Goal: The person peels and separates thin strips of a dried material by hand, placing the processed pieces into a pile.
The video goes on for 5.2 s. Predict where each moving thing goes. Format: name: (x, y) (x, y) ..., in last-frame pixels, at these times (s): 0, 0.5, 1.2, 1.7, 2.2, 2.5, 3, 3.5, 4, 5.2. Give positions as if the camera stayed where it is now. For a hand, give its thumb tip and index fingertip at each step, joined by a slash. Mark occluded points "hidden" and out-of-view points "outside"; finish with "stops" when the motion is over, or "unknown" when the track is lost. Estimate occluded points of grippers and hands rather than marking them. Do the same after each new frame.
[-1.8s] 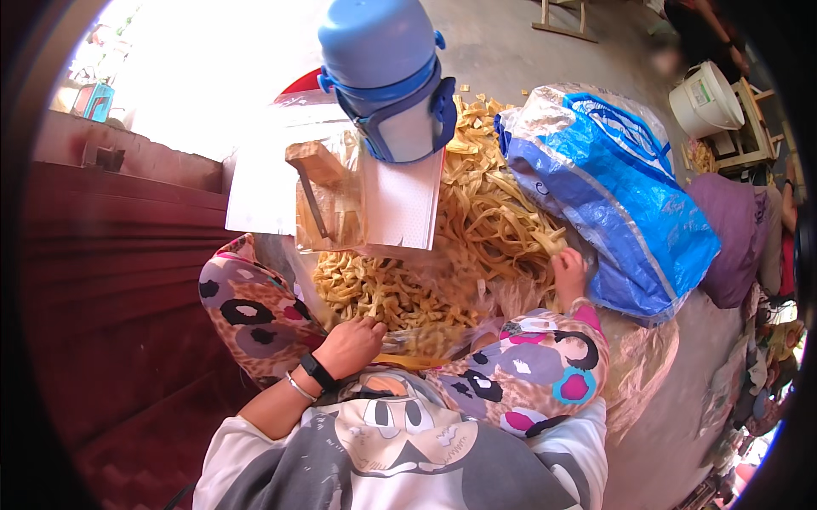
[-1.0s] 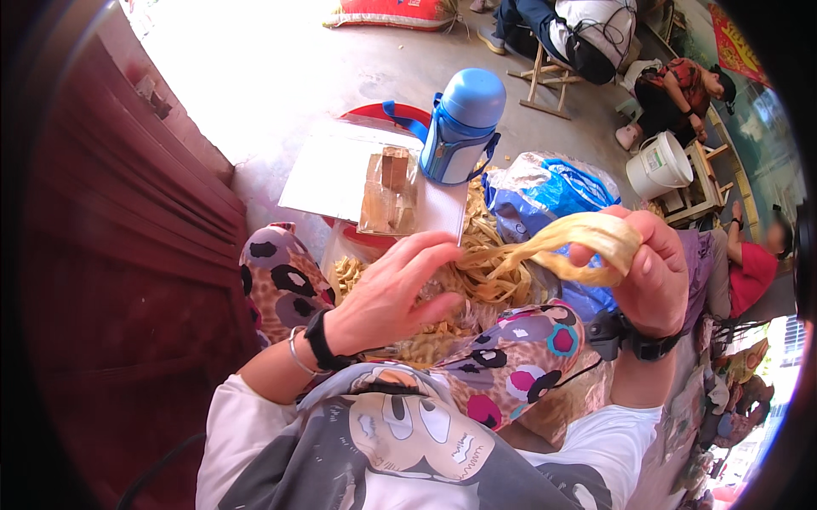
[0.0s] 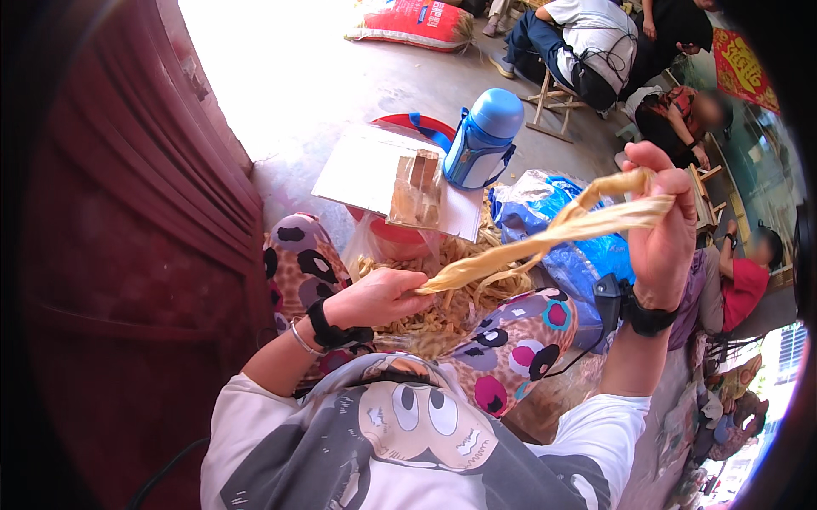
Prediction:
long pale yellow dried strip: (562, 232) (563, 290) (452, 220) (498, 216) (552, 203) (510, 265) (446, 289) (433, 284) (427, 257) (415, 269)
left hand: (426, 305)/(426, 296) (477, 292)/(488, 249) (289, 239)/(308, 229) (340, 251)/(352, 246) (378, 285)/(382, 278) (401, 302)/(403, 287) (421, 306)/(422, 293) (399, 280)/(406, 268) (418, 290)/(414, 302) (405, 276)/(408, 261)
right hand: (656, 186)/(656, 191) (578, 237)/(581, 256) (635, 196)/(610, 197) (678, 166)/(667, 165) unknown

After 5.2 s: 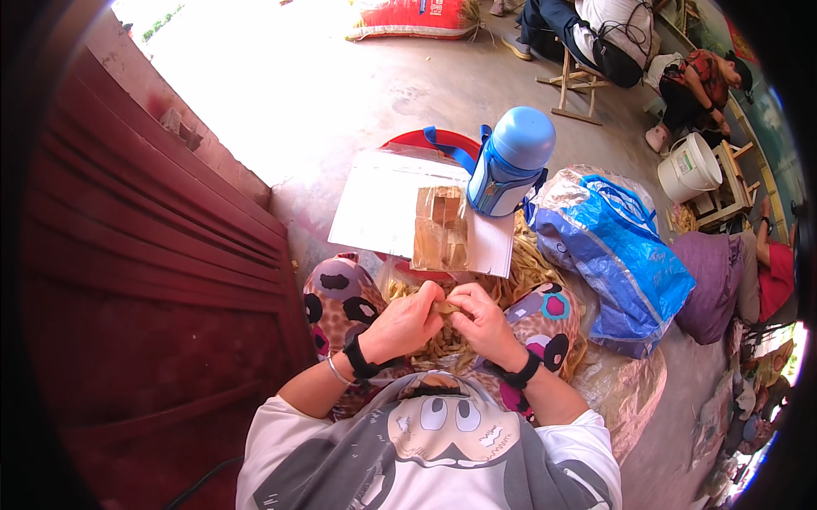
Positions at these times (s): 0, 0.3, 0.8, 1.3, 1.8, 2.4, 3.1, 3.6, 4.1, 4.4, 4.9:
long pale yellow dried strip: (446, 309) (465, 286) (466, 289) (459, 294) (435, 311) (445, 323) (444, 324) (445, 250) (443, 287) (442, 295) (445, 304)
left hand: (435, 316)/(437, 302) (421, 295)/(419, 283) (410, 286)/(411, 260) (410, 299)/(409, 280) (423, 311)/(418, 308) (413, 338)/(407, 336) (421, 321)/(416, 321) (421, 251)/(418, 245) (417, 294)/(428, 275) (393, 297)/(393, 293) (437, 327)/(444, 316)
right hand: (450, 315)/(446, 299) (470, 302)/(458, 295) (473, 296)/(463, 291) (467, 303)/(457, 292) (454, 317)/(445, 315) (476, 306)/(475, 312) (468, 312)/(467, 316) (466, 250)/(467, 255) (453, 294)/(447, 294) (471, 319)/(457, 311) (450, 318)/(441, 309)

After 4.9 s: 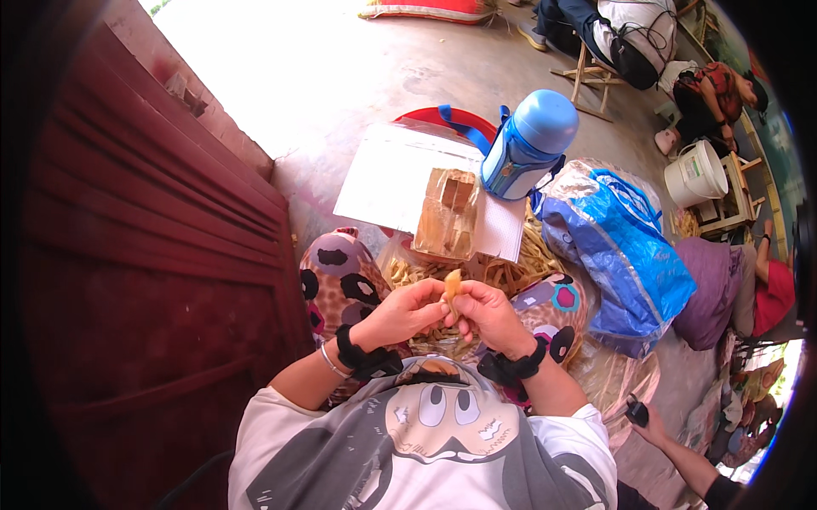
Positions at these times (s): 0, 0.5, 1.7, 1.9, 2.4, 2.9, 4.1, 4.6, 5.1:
long pale yellow dried strip: (452, 286) (454, 304) (446, 307) (454, 304) (449, 298) (456, 296) (456, 222) (470, 267) (434, 286)
left hand: (443, 309)/(451, 298) (438, 309)/(442, 293) (436, 306)/(423, 304) (430, 312)/(416, 312) (427, 289)/(427, 289) (431, 298)/(447, 286) (434, 220)/(431, 213) (420, 278)/(428, 261) (397, 266)/(408, 256)
right hand: (457, 300)/(448, 291) (449, 307)/(449, 293) (462, 308)/(452, 308) (479, 301)/(476, 308) (469, 292)/(466, 300) (477, 287)/(474, 294) (473, 227)/(468, 226) (481, 270)/(474, 277) (457, 309)/(446, 305)

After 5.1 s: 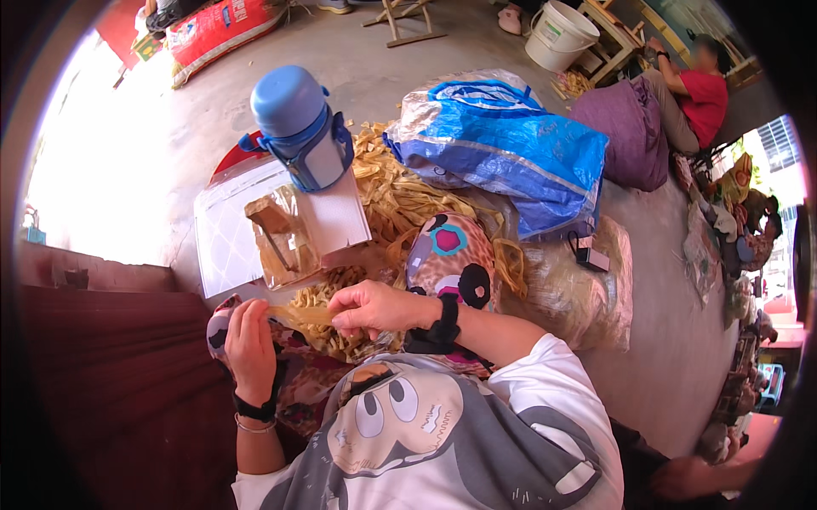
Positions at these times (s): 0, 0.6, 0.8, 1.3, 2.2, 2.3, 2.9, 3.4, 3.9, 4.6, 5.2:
long pale yellow dried strip: (304, 315) (331, 303) (333, 305) (336, 322) (328, 312) (338, 321) (330, 328) (333, 324) (294, 248) (313, 305) (332, 296)
left hand: (264, 319)/(264, 305) (310, 331)/(317, 323) (335, 331)/(334, 314) (337, 333)/(333, 320) (326, 326)/(323, 328) (321, 325)/(322, 332) (307, 331)/(313, 331) (319, 328)/(318, 331) (269, 262)/(263, 257) (276, 319)/(275, 306) (329, 326)/(330, 310)
right hand: (336, 323)/(330, 322) (338, 321)/(328, 309) (338, 315)/(331, 319) (340, 323)/(335, 312) (341, 312)/(334, 314) (351, 308)/(348, 315) (347, 309)/(353, 313) (342, 310)/(347, 313) (316, 239)/(322, 241) (352, 312)/(346, 315) (334, 308)/(327, 311)

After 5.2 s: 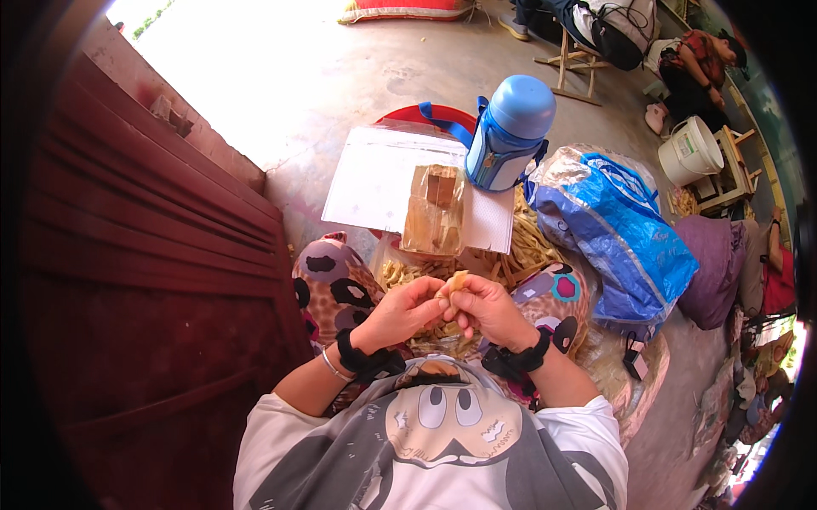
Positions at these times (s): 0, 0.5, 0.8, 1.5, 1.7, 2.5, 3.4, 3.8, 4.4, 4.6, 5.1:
long pale yellow dried strip: (457, 282) (443, 299) (444, 310) (454, 300) (450, 298) (450, 310) (443, 217) (455, 251) (433, 290) (421, 303) (457, 284)
left hand: (440, 306)/(447, 292) (433, 305)/(433, 294) (428, 301)/(430, 294) (428, 306)/(422, 319) (422, 299)/(417, 312) (439, 303)/(435, 308) (419, 218)/(415, 212) (399, 260)/(404, 243) (405, 316)/(406, 321) (411, 301)/(413, 312) (436, 311)/(439, 298)
right hand: (456, 293)/(445, 292) (446, 309)/(443, 291) (452, 310)/(435, 299) (480, 292)/(474, 298) (474, 294)/(471, 302) (458, 301)/(459, 312) (457, 222)/(457, 224) (467, 261)/(465, 254) (450, 305)/(438, 291) (436, 316)/(431, 294) (455, 294)/(443, 293)

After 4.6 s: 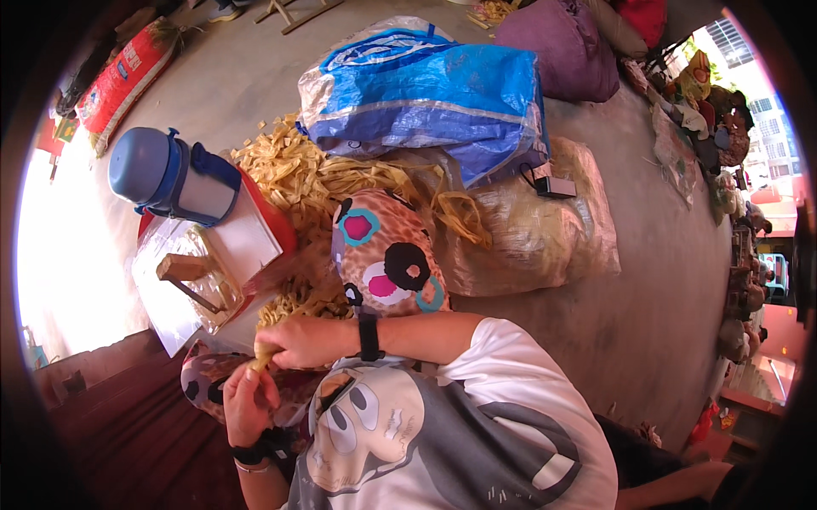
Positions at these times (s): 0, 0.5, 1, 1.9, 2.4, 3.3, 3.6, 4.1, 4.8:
long pale yellow dried strip: (262, 360) (269, 321) (274, 339) (272, 339) (272, 339) (272, 341) (222, 297) (254, 290) (276, 339)
left hand: (251, 368)/(265, 370) (276, 357)/(266, 346) (280, 350)/(267, 339) (264, 345)/(268, 350) (256, 361)/(267, 368) (260, 358)/(260, 360) (215, 331)/(207, 329) (228, 339)/(218, 332) (293, 365)/(303, 370)
right hand: (282, 357)/(263, 345) (273, 332)/(271, 334) (285, 340)/(269, 330) (281, 336)/(274, 333) (282, 318)/(286, 318) (283, 322)/(279, 319) (245, 283)/(246, 277) (261, 291)/(267, 291) (287, 346)/(262, 331)

